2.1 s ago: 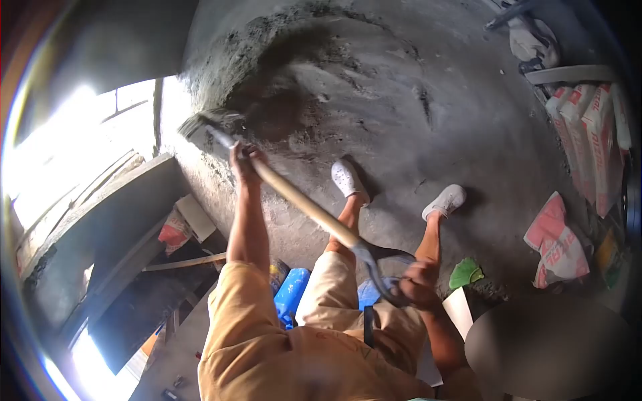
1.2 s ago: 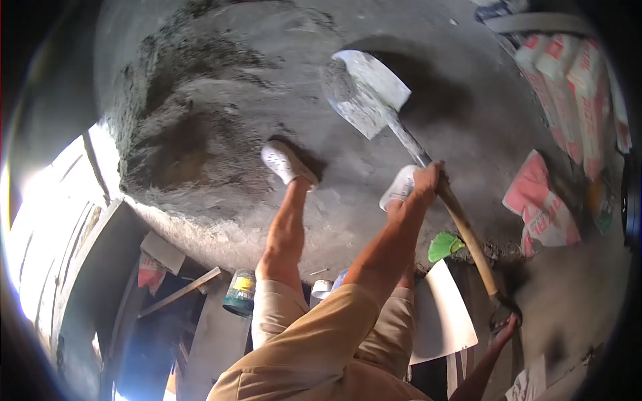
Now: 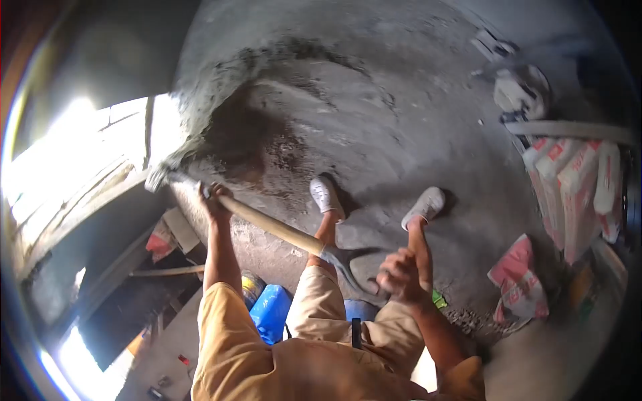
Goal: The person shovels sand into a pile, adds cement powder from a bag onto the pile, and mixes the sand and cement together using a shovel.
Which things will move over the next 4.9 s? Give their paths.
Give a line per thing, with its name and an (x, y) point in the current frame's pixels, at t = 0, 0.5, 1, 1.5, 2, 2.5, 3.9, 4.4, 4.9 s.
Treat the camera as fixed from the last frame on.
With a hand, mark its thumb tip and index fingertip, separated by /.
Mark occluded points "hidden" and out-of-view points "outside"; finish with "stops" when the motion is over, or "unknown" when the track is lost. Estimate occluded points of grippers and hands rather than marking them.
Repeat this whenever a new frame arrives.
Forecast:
metal shovel with wooden shaft and black D-grip: (251, 215) (442, 146) (335, 83) (209, 131) (350, 149) (441, 134) (345, 65) (246, 91) (185, 166)
left hand: (203, 183)/(214, 189) (426, 106)/(427, 111) (319, 62)/(320, 65) (200, 116)/(200, 120) (322, 115)/(326, 115) (422, 102)/(423, 105) (329, 41)/(328, 45) (234, 78)/(236, 80) (168, 154)/(173, 157)
right hand: (383, 280)/(387, 279) (520, 271)/(514, 274) (459, 180)/(458, 188) (350, 178)/(365, 175) (493, 262)/(494, 260) (544, 263)/(537, 274) (445, 163)/(441, 176) (332, 110)/(331, 120) (297, 186)/(306, 176)

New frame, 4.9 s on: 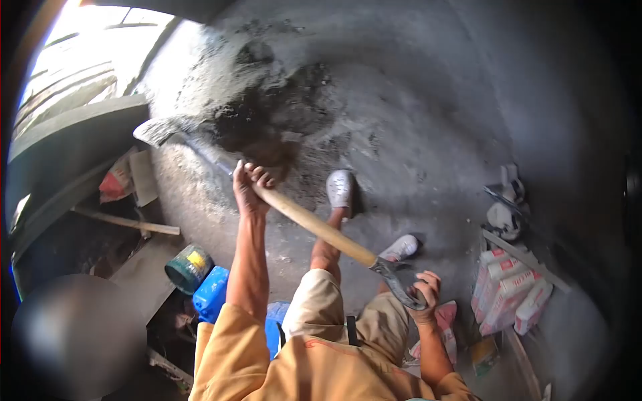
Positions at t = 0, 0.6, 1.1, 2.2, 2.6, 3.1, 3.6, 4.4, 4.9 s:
metal shovel with wooden shaft and black D-grip: (284, 206) (465, 290) (445, 262) (439, 216) (441, 213) (395, 165) (376, 202) (469, 290) (427, 265)
left hand: (242, 161)/(251, 170) (469, 267)/(467, 272) (442, 239)/(441, 243) (432, 186)/(432, 189) (447, 190)/(440, 189) (398, 142)/(391, 142) (359, 168)/(357, 171) (470, 273)/(470, 276) (408, 227)/(407, 232)
right hand: (411, 288)/(420, 285) (486, 370)/(480, 374) (479, 332)/(474, 340) (473, 311)/(469, 317) (454, 313)/(454, 311) (417, 259)/(415, 259) (434, 275)/(437, 274) (500, 358)/(494, 363) (477, 326)/(473, 333)

